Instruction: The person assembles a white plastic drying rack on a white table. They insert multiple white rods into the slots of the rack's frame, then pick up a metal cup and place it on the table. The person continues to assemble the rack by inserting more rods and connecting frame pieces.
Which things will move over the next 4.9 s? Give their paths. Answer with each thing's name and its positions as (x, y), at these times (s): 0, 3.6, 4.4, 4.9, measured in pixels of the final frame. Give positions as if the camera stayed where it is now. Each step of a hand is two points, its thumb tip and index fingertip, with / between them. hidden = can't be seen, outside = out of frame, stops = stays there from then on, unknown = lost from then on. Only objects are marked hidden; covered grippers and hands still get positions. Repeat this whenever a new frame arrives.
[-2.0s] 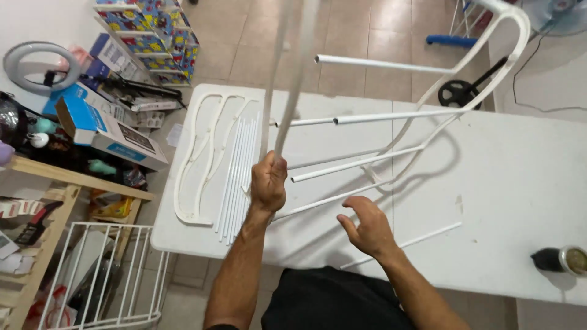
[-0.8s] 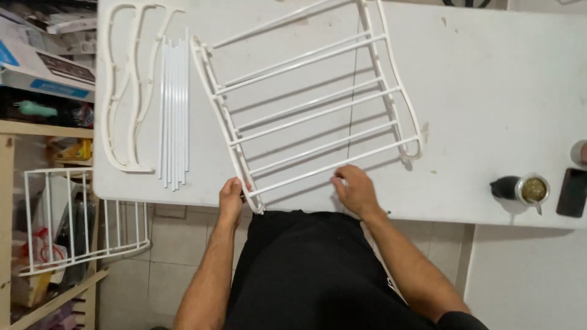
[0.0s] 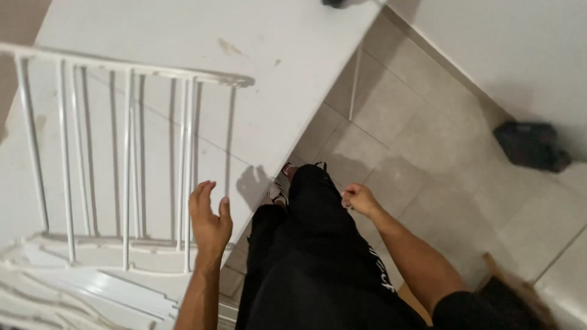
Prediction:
white rod: (355, 84) outside (141, 212) hidden
left hand: (223, 198)/(214, 184) (79, 285)/(85, 275) (161, 304)/(153, 295) (201, 249)/(204, 242)
right hand: (342, 195)/(343, 194) (320, 217)/(316, 207) (195, 299)/(196, 290) (211, 242)/(207, 233)

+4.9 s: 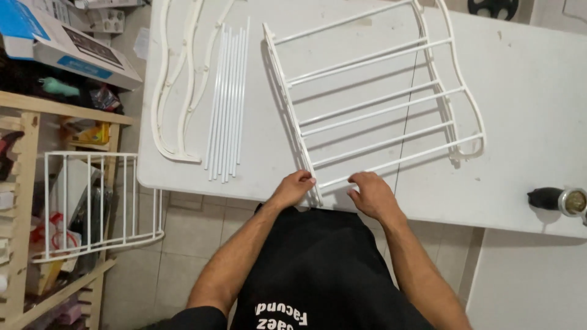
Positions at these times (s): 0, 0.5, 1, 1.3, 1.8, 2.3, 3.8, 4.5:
white wavy plastic side frame: (292, 115) (292, 83) (291, 24) (339, 9) (440, 41) (411, 65) (402, 105) (310, 17)
white rack side frame with rods: (449, 78) (451, 79) (408, 72) (399, 74) (390, 153) (393, 172) (399, 188) (363, 138)
white rod: (399, 161) (414, 143) (411, 127) (390, 159) (359, 207) (336, 206) (325, 218) (317, 217)
white rod: (381, 145) (389, 127) (314, 99) (337, 111) (346, 121) (338, 105) (343, 129) (293, 128)
white rod: (383, 112) (390, 85) (382, 47) (389, 50) (418, 112) (417, 117) (426, 168) (379, 153)
left hand: (312, 180)/(310, 178) (326, 161)/(309, 144) (352, 159)/(340, 111) (383, 199)/(397, 162) (364, 196)/(377, 161) (347, 154)/(346, 129) (357, 181)/(353, 165) (309, 133)/(294, 125)
right hand: (349, 191)/(350, 183) (327, 167)/(332, 169) (340, 120)/(349, 135) (389, 157)/(381, 165) (375, 167)/(351, 186) (339, 146)/(331, 173) (340, 170)/(330, 193) (332, 219)/(296, 224)

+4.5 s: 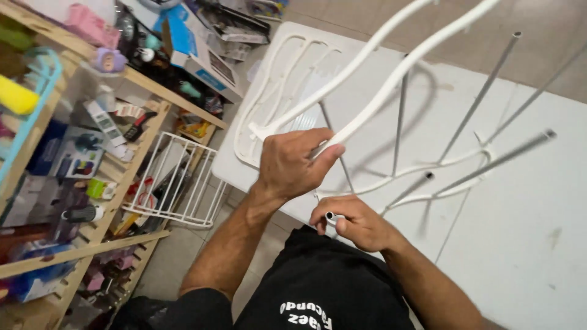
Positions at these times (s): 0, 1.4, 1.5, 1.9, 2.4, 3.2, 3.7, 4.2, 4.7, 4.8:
white wavy plastic side frame: (376, 69) (403, 99) (373, 102) (409, 89) (422, 72) (243, 120) (261, 96) (263, 101) (275, 106) (277, 106)
white rack side frame with rods: (408, 183) (427, 211) (431, 215) (418, 238) (419, 223) (350, 196) (325, 179) (325, 176) (330, 180) (331, 178)
white rod: (330, 220) (306, 234) (305, 234) (306, 221) (309, 204) (309, 199) (314, 199) (316, 199) stops
white rod: (335, 147) hidden hidden hidden (328, 164) (348, 169) (347, 173) (350, 170) (355, 177) (354, 176)
white rod: (408, 191) (388, 217) (396, 229) (383, 216) (393, 205) (374, 215) (377, 213) stops
left hand: (342, 150)/(334, 142) (315, 171)/(305, 173) (314, 164)/(304, 166) (317, 171)/(302, 172) (315, 150)/(303, 146) (250, 151)/(253, 156) (250, 127)/(264, 126) (248, 128)/(265, 127) (251, 164)/(254, 168) (245, 174)/(247, 177)
right hand: (340, 223)/(314, 224) (300, 171)/(307, 196) (301, 168)/(309, 190) (307, 171)/(313, 189) (326, 160)/(319, 182) (338, 165)/(343, 153) (337, 168)/(341, 164) (340, 164)/(343, 162) stops

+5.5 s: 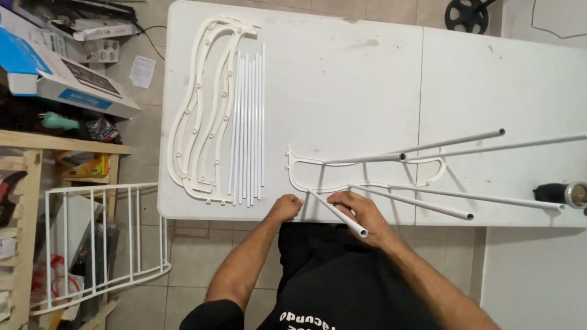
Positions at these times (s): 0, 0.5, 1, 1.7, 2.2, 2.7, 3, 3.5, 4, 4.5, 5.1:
white rack side frame with rods: (367, 174) (397, 190) (464, 188) (525, 224) (503, 189) (486, 185) (484, 180) (476, 188) (472, 191) (476, 189) (469, 187)
white rod: (338, 213) (339, 203) (581, 122) outside outside outside outside (586, 188) outside (573, 195) (494, 110)
white rod: (362, 159) (360, 146) outside outside outside outside outside outside outside outside outside
white rod: (413, 202) (416, 194) outside hidden hidden hidden hidden hidden hidden hidden outside
left hand: (301, 202)/(300, 202) (320, 182)/(313, 180) (387, 163)/(391, 166) (492, 236)/(461, 215) (474, 167)/(442, 168) (460, 183)/(428, 182) (445, 181)/(421, 179) (440, 198)/(415, 192) (444, 206)/(419, 204) (440, 205)/(411, 200) (393, 209)/(387, 181)
right hand: (337, 207)/(330, 201) (338, 206)/(331, 203) outside (456, 218)/(483, 236) (437, 163)/(447, 160) (436, 190)/(452, 193) (429, 178)/(433, 173) (424, 194)/(432, 192) (430, 205)/(440, 215) (443, 199)/(446, 199) (411, 143)/(415, 140)

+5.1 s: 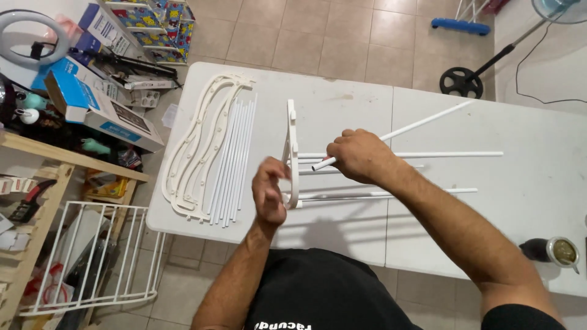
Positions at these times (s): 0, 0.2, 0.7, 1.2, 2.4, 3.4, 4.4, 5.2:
white rack side frame with rods: (292, 158) (287, 170) (304, 169) (291, 192) (212, 163) (288, 206) stops
white rod: (394, 135) (410, 167) (422, 146) (440, 183) (512, 126) (398, 96) (235, 152) (236, 170)
white rod: (404, 154) (397, 167) (421, 166) (406, 173) (517, 134) (398, 111) (229, 153) (230, 170)
white rod: (385, 193) (374, 204) (355, 203) (372, 208) (356, 179) (345, 226) stops
left hand: (273, 190)/(287, 178) (282, 164)/(289, 161) (296, 168)/(295, 171) (285, 183)/(290, 177) (207, 147)/(226, 158) (299, 161)/(272, 128) (237, 194)/(234, 191) (249, 223)/(247, 234)
right hand: (334, 161)/(338, 159) (323, 169)/(335, 171) (323, 169)/(334, 169) (333, 180)/(342, 191) (454, 114)/(474, 128) (450, 91)/(390, 99) (326, 245)/(327, 245) (324, 254)/(327, 248)

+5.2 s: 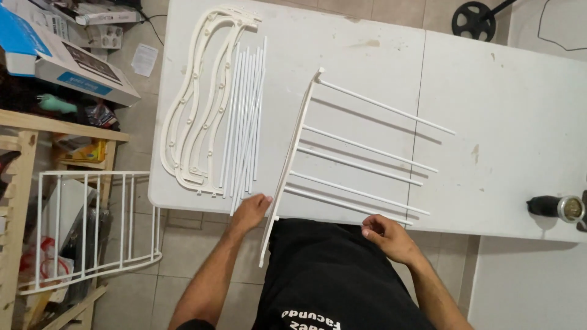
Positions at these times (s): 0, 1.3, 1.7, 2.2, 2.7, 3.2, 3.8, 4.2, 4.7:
white rack side frame with rods: (291, 165) (323, 124) (328, 121) (318, 96) (313, 89) (338, 99) (214, 103) (212, 124) (170, 123)
white rod: (358, 193) (446, 188) (427, 189) (442, 156) (445, 171) (434, 190) (459, 145) (432, 183) (352, 134)
left hand: (270, 198)/(267, 208) (369, 194)/(365, 182) (411, 211)/(389, 191) (410, 188)/(392, 175) (389, 194)/(369, 177) (427, 234)/(396, 201) (271, 165)/(280, 170) (278, 182)/(283, 182) (250, 178)/(260, 173)
right hand: (363, 233)/(363, 225) (388, 188)/(393, 197) (399, 207)/(413, 213) (393, 183)/(395, 177) (390, 197)/(380, 191) (421, 217)/(413, 237) (474, 165)/(488, 162) (404, 231)/(406, 224) (352, 210)/(352, 211)

